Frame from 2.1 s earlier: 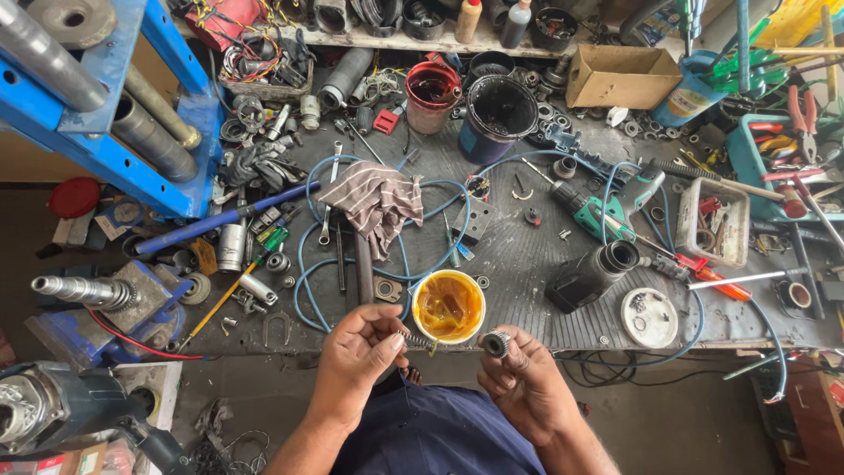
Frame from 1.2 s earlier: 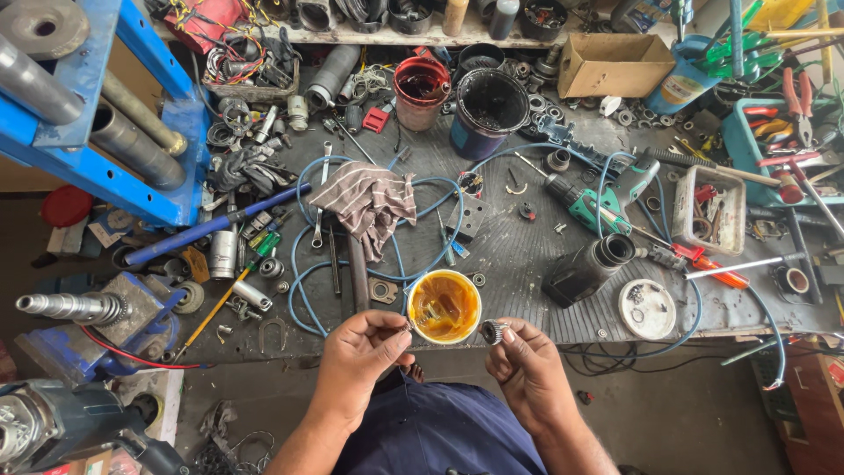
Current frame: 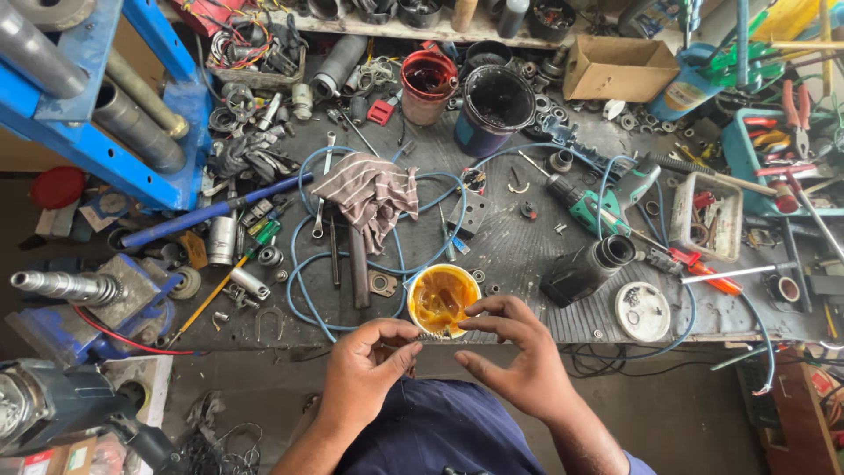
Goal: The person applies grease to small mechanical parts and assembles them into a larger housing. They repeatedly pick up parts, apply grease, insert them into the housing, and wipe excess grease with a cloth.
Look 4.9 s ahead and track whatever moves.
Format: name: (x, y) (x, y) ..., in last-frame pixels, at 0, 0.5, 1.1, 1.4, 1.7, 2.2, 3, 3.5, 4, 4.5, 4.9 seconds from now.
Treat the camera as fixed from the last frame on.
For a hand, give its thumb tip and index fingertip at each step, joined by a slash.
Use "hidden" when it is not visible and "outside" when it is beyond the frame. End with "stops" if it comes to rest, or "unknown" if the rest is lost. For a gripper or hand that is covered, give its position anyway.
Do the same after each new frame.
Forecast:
small metal coil spring: (434, 335) (442, 345) (439, 294) (438, 292) (437, 292) (448, 291) (431, 325) (482, 310) (488, 308) (530, 311) (564, 326)
left hand: (415, 349)/(417, 333) (426, 357)/(427, 340) (366, 337)/(349, 309) (352, 339)/(335, 313) (348, 337)/(332, 311) (320, 331)/(309, 305) (385, 359)/(388, 311) (471, 316)/(463, 301) (450, 345)/(446, 290) (398, 354)/(422, 304) (448, 299)/(467, 267)
right hand: (464, 361)/(465, 326) (461, 363)/(460, 341) (443, 307)/(435, 291) (440, 303)/(440, 291) (435, 304)/(434, 290) (455, 302)/(464, 288) (450, 345)/(450, 326) (496, 326)/(497, 307) (503, 323)/(505, 309) (548, 322)/(533, 313) (583, 337)/(562, 322)

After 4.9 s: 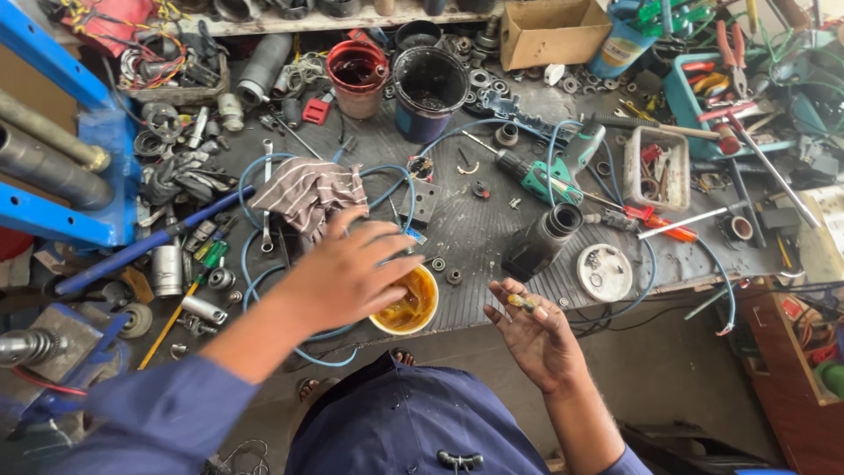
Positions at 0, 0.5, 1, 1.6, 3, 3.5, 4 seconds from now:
small metal coil spring: (521, 303) (551, 329) (507, 322) (338, 371) outside outside outside
small toothed metal gear sleeve: (454, 276) (459, 290) (467, 310) (311, 375) outside outside outside
left hand: (401, 295)/(415, 261) (461, 275)/(462, 275) (451, 318)/(455, 300) (298, 393)/(294, 368) outside outside outside
right hand: (540, 312)/(519, 299) (568, 342)/(552, 329) (526, 337)/(516, 324) (358, 383)/(356, 360) outside outside outside

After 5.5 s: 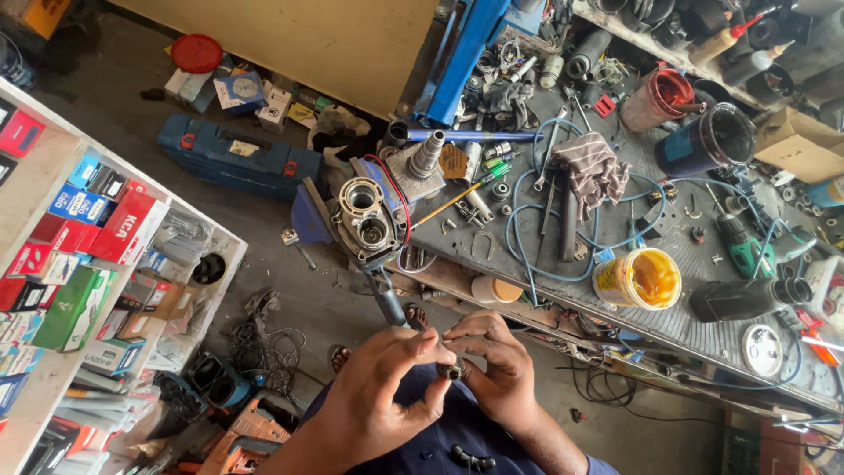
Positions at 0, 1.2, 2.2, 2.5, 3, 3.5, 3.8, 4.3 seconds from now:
small metal coil spring: (455, 368) (363, 254) hidden hidden hidden hidden hidden hidden
small toothed metal gear sleeve: (451, 372) (342, 265) (373, 230) stops
round steel ball bearing: (501, 190) (501, 190) (501, 190) (501, 190) (501, 190) (501, 190) (501, 190) (537, 201)
left hand: (442, 377)/(428, 332) (347, 277)/(291, 220) (375, 235)/(325, 182) (378, 241)/(311, 202) (381, 272)/(365, 247) (371, 294)/(360, 250) (359, 312)/(338, 278) (453, 314)/(456, 292)
right hand: (449, 363)/(447, 345) (427, 300)/(429, 271) (467, 272)/(459, 249) (471, 263)/(465, 245) (435, 289)/(433, 266) (473, 261)/(488, 242) (487, 187)/(508, 164) (544, 195)/(542, 183)

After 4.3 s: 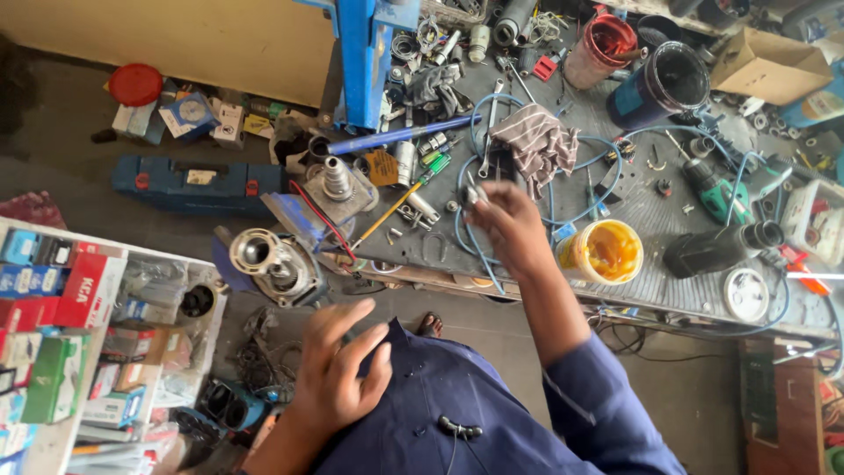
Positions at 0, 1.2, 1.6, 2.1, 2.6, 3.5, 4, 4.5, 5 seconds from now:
small toothed metal gear sleeve: (280, 272) (280, 272) (280, 272) (280, 272) (275, 280) (285, 271) (379, 269) (595, 266) (608, 243)
round steel ball bearing: (475, 195) (513, 269) (489, 258) (471, 210) (478, 205) stops
left hand: (385, 345)/(377, 328) (534, 320)/(548, 278) (401, 295)/(399, 279) (302, 296)/(258, 286) (303, 312)/(270, 291) (289, 288)/(269, 271) (278, 322)/(257, 311) (423, 326)/(430, 317) (544, 291)/(553, 272)
right hand: (472, 193)/(471, 179) (544, 271)/(531, 267) (512, 261)/(504, 253) (454, 221)/(462, 203) (274, 276)/(287, 253) (299, 267)/(303, 253) (395, 269)/(383, 264) (601, 276)/(604, 265) (615, 253)/(612, 241)

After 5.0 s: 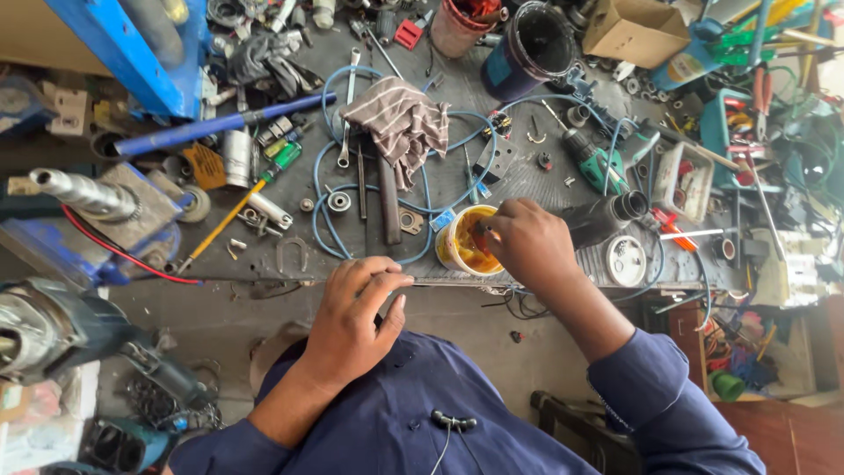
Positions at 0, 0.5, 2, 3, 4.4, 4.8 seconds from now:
small toothed metal gear sleeve: (480, 231) (478, 232) (521, 266) (525, 281) (500, 274) (498, 281)
left hand: (400, 301)/(404, 280) (431, 288)/(423, 249) (512, 311)/(521, 242) (510, 369)/(541, 304) (517, 353)/(514, 254) (514, 348)/(515, 261)
right hand: (488, 241)/(485, 228) (484, 239)/(485, 234) (539, 276)/(529, 265) (532, 293)/(528, 273) (503, 284)/(505, 267) (502, 291)/(503, 277)

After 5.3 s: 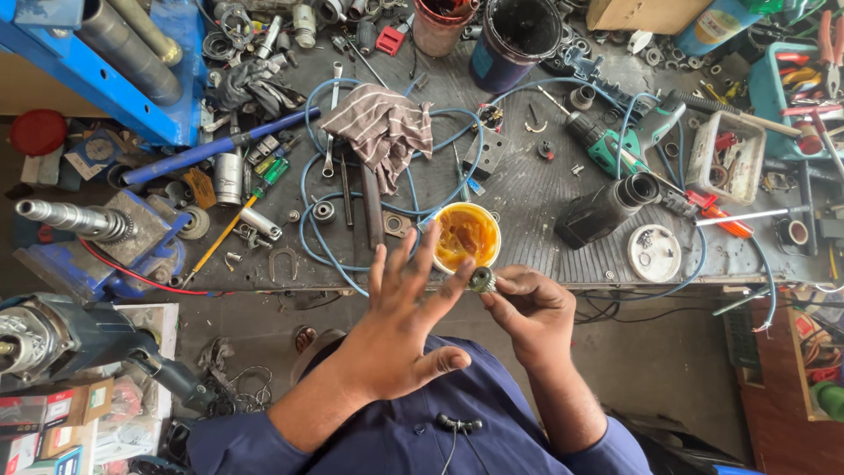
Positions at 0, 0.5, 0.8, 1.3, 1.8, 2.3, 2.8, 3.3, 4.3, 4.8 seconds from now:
small toothed metal gear sleeve: (481, 280) (507, 272) (509, 268) (482, 270) (476, 273) (489, 268) (488, 291) (487, 284) (493, 245) (492, 244)
left hand: (465, 359)/(467, 260) (481, 304)/(445, 259) (474, 295)/(449, 251) (463, 333)/(480, 264) (427, 261)/(481, 247) (453, 339)/(478, 274) (411, 346)/(472, 267) (371, 288)/(485, 274) (385, 237)/(448, 233) (429, 315)/(442, 228)
right hand: (490, 299)/(500, 288) (511, 290)/(523, 282) (519, 281)/(519, 278) (496, 271)/(494, 272) (488, 278)/(488, 274) (507, 269)/(501, 273) (493, 305)/(508, 300) (488, 297)/(503, 295) (494, 258)/(505, 255) (494, 256)/(503, 252)

